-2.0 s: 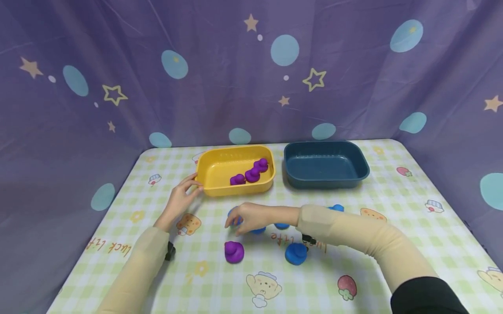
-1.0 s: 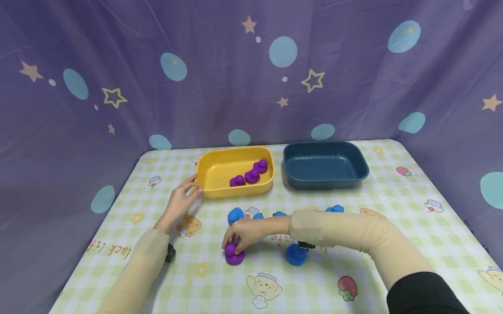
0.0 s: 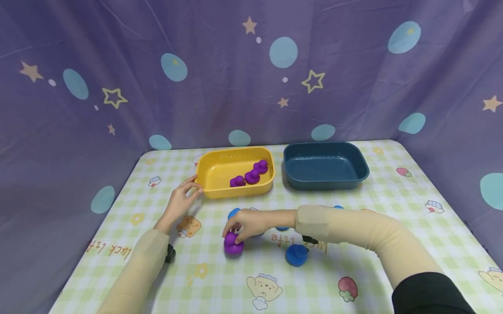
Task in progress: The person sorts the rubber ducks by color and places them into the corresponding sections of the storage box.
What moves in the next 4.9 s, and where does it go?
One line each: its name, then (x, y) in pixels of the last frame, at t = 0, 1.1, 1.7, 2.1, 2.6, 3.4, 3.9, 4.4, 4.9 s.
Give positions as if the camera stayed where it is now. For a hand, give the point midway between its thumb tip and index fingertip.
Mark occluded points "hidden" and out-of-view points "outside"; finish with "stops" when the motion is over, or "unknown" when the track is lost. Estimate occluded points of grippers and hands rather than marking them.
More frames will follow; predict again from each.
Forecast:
purple rubber duck: (233, 244) (233, 209) (237, 183) (241, 171) (242, 163) (244, 165) stops
right hand: (225, 240) (225, 205) (230, 179) (233, 166) (235, 159) stops

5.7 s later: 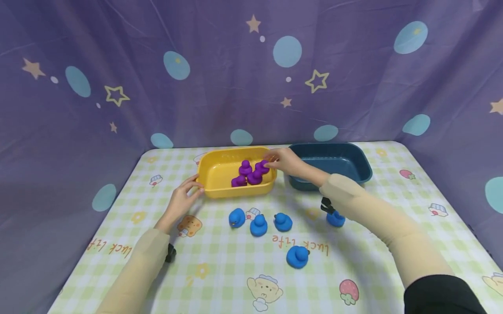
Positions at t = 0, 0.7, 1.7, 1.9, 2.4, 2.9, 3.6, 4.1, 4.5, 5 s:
right hand: (258, 162) (307, 165) (354, 178) (356, 179) stops

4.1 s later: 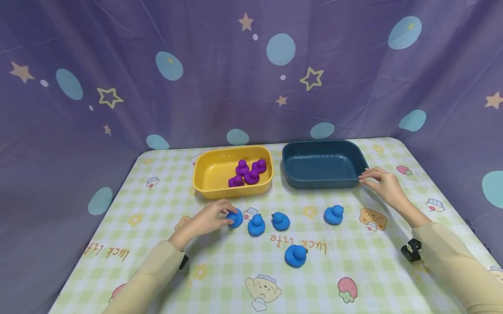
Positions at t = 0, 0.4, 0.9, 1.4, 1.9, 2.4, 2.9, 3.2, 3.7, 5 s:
blue rubber duck: (234, 218) (235, 218) (236, 217) (245, 202) (259, 186) (278, 172) (295, 164) (300, 160) (305, 155) (301, 162)
left hand: (230, 218) (231, 219) (233, 218) (241, 204) (255, 187) (276, 173) (293, 163) (298, 159) (303, 153) (297, 160)

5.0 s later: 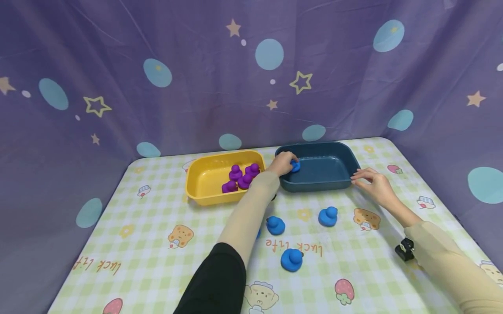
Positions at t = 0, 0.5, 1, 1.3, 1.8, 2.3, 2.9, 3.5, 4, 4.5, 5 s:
blue rubber duck: (275, 226) (275, 226) (275, 226) (275, 226) (275, 226) (275, 226) (275, 226) (275, 225) (275, 226) (280, 218) (287, 200)
left hand: (289, 163) (292, 161) (300, 168) (300, 178) (291, 191) (282, 203) (274, 216) (270, 222) (270, 224) (275, 215) (281, 196)

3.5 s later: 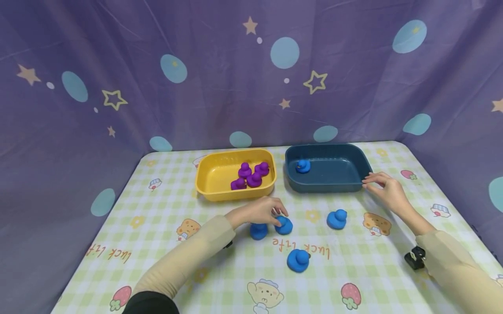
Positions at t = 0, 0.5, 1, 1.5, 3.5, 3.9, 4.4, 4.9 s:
blue rubber duck: (284, 225) (283, 225) (288, 218) (297, 200) (321, 166) (321, 166) (320, 169) (319, 171)
left hand: (279, 221) (278, 223) (284, 215) (291, 196) (316, 162) (316, 163) stops

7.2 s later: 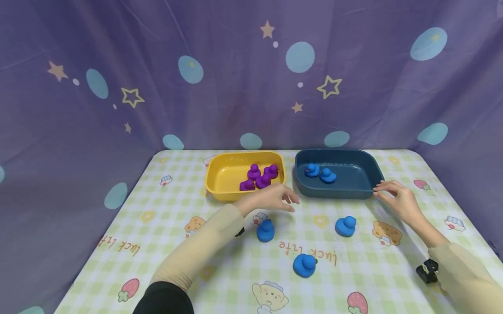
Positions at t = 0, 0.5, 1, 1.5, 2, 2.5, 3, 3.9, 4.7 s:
blue rubber duck: (266, 230) (266, 230) (266, 230) (266, 230) (266, 230) (266, 230) (271, 221) (291, 193) (307, 180)
left hand: (290, 207) (276, 216) (268, 222) (265, 224) (265, 226) (264, 226) (269, 216) (289, 189) (305, 174)

